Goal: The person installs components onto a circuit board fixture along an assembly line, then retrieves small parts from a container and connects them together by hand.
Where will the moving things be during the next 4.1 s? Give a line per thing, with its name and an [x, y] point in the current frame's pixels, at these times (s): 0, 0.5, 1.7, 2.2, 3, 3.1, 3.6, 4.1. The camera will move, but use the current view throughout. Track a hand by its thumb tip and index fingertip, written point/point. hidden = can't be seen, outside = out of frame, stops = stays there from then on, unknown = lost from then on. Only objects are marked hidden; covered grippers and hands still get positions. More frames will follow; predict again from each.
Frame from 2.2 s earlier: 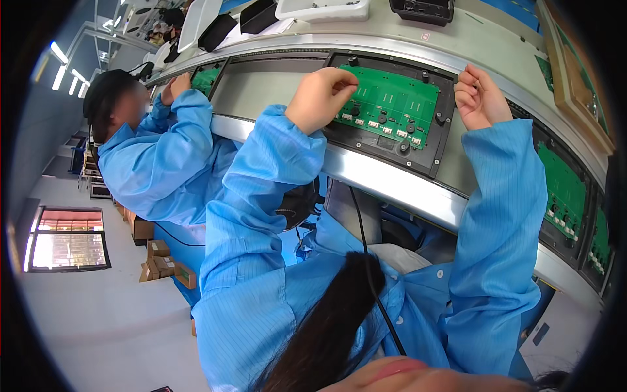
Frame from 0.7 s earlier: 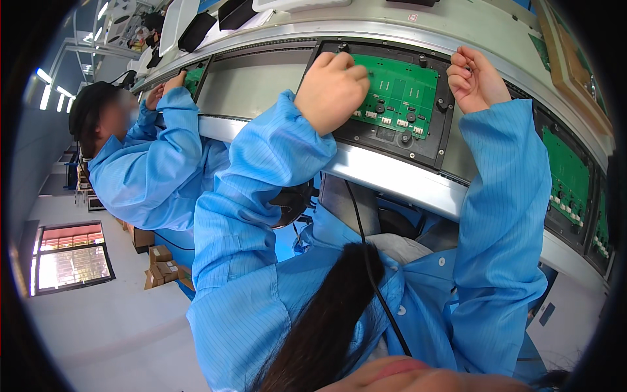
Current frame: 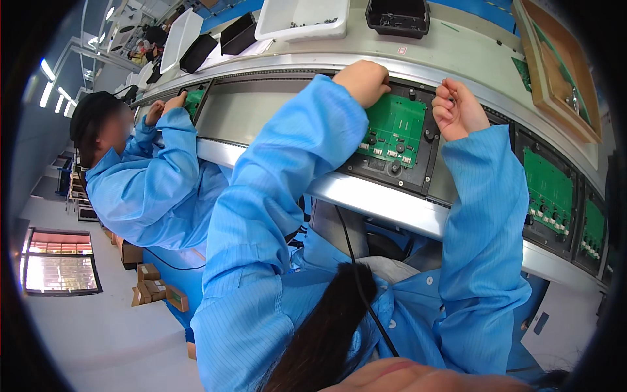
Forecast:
handful of small black capacitors: hidden hidden hidden [445, 97] [443, 97] [442, 96] [405, 102] [413, 111]
left hand: [383, 90]/[380, 84] [346, 83]/[344, 81] [347, 128]/[351, 126] [347, 130]/[351, 127] [351, 126]/[353, 126] [349, 127]/[352, 124] [376, 100]/[382, 85] [376, 100]/[378, 87]
right hand: [446, 81]/[445, 83] [448, 81]/[446, 81] [438, 79]/[437, 80] [436, 79]/[435, 79] [433, 77]/[430, 79] [431, 77]/[428, 78] [416, 68]/[385, 82] [415, 82]/[392, 87]

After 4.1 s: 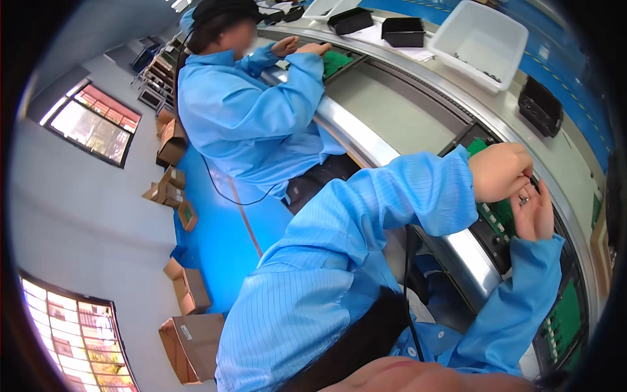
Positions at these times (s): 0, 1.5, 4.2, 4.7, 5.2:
left hand: [516, 179]/[522, 171] [443, 146]/[447, 140] [460, 165]/[460, 163] [457, 173]/[460, 167] [452, 151]/[456, 148]
right hand: [538, 180]/[521, 172] [564, 200]/[561, 194] unknown

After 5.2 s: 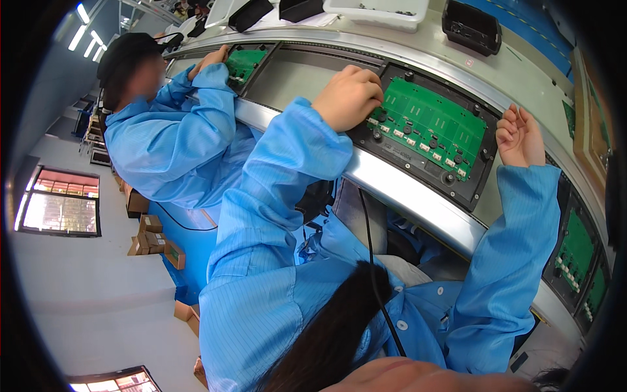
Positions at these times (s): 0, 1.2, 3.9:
left hand: [374, 105]/[379, 100] [389, 123]/[391, 118] [393, 113]/[396, 109]
right hand: [516, 108]/[510, 103] [518, 106]/[511, 100] [506, 97]/[500, 91]

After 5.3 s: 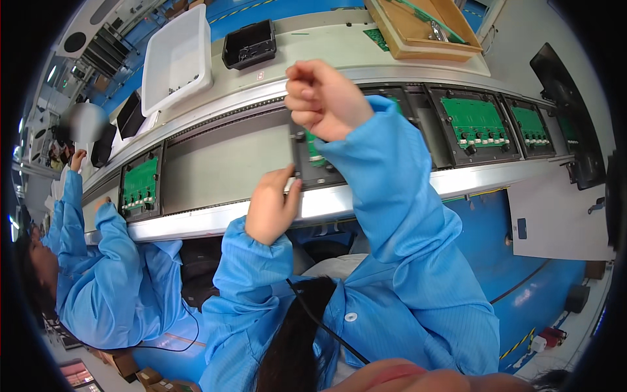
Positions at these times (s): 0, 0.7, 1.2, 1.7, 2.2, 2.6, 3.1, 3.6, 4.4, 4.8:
green circuit board in black fixture: [348, 135] [265, 140] stops
green circuit board in black fixture: [141, 184] [141, 184] [141, 188] [131, 194] [140, 189] stops
left hand: [293, 185]/[289, 171] [186, 207]/[171, 201] [181, 202]/[171, 205] [161, 215]/[157, 205] [150, 190]/[147, 181] [167, 183]/[165, 175] [166, 182]/[165, 172] [147, 193]/[145, 185] [147, 189]/[149, 185] [160, 183]/[162, 180]
right hand: [296, 66]/[290, 74] [273, 114]/[269, 121] [262, 114]/[257, 122] [166, 148]/[163, 155] [163, 151]/[162, 166] [166, 153]/[157, 173] [171, 150]/[162, 168] [170, 88]/[186, 103] [146, 106]/[164, 124] [147, 108]/[160, 131]

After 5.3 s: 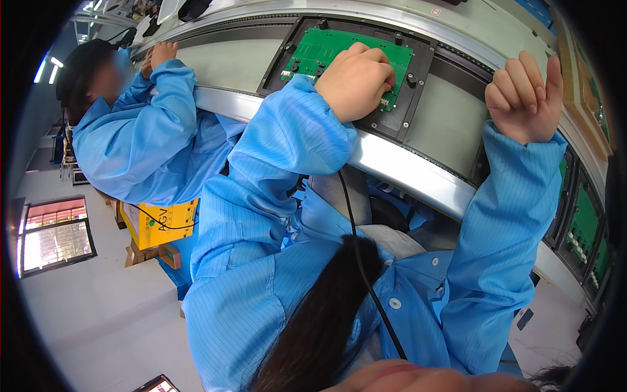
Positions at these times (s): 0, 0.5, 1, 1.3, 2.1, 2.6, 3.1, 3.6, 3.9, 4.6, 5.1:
handful of small black capacitors: hidden hidden hidden hidden hidden hidden hidden hidden hidden [426, 90] [438, 71]
left hand: [382, 84]/[385, 82] [386, 83]/[387, 82] [385, 86]/[385, 85] [397, 95]/[394, 92] [244, 46]/[249, 39] [329, 181]/[319, 173] [360, 200]/[344, 182] [309, 174]/[309, 172] [181, 100]/[184, 95] [403, 86]/[407, 79] [360, 55]/[363, 47]

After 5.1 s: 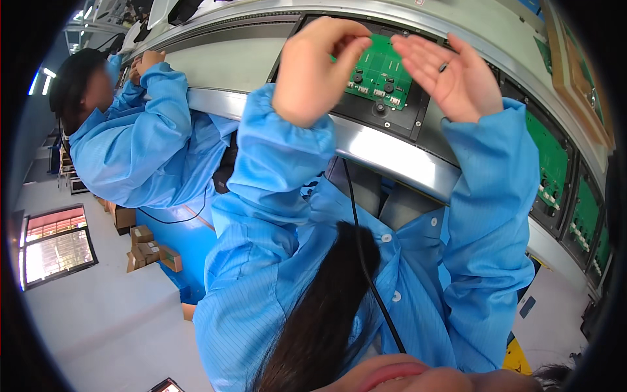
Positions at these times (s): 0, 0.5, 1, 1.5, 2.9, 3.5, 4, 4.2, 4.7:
left hand: [365, 52]/[368, 43] [350, 65]/[352, 58] [362, 71]/[365, 66] [368, 80]/[372, 75] [379, 80]/[383, 75] [381, 83]/[388, 74] [382, 82]/[390, 74] [383, 84]/[391, 76] [385, 87]/[393, 78]
right hand: [446, 35]/[407, 39] [454, 36]/[423, 34] [447, 32]/[416, 32] [459, 40]/[421, 33] [462, 37]/[422, 33] [463, 38]/[424, 33] [466, 46]/[429, 34] [469, 46]/[434, 33] [450, 36]/[426, 36]

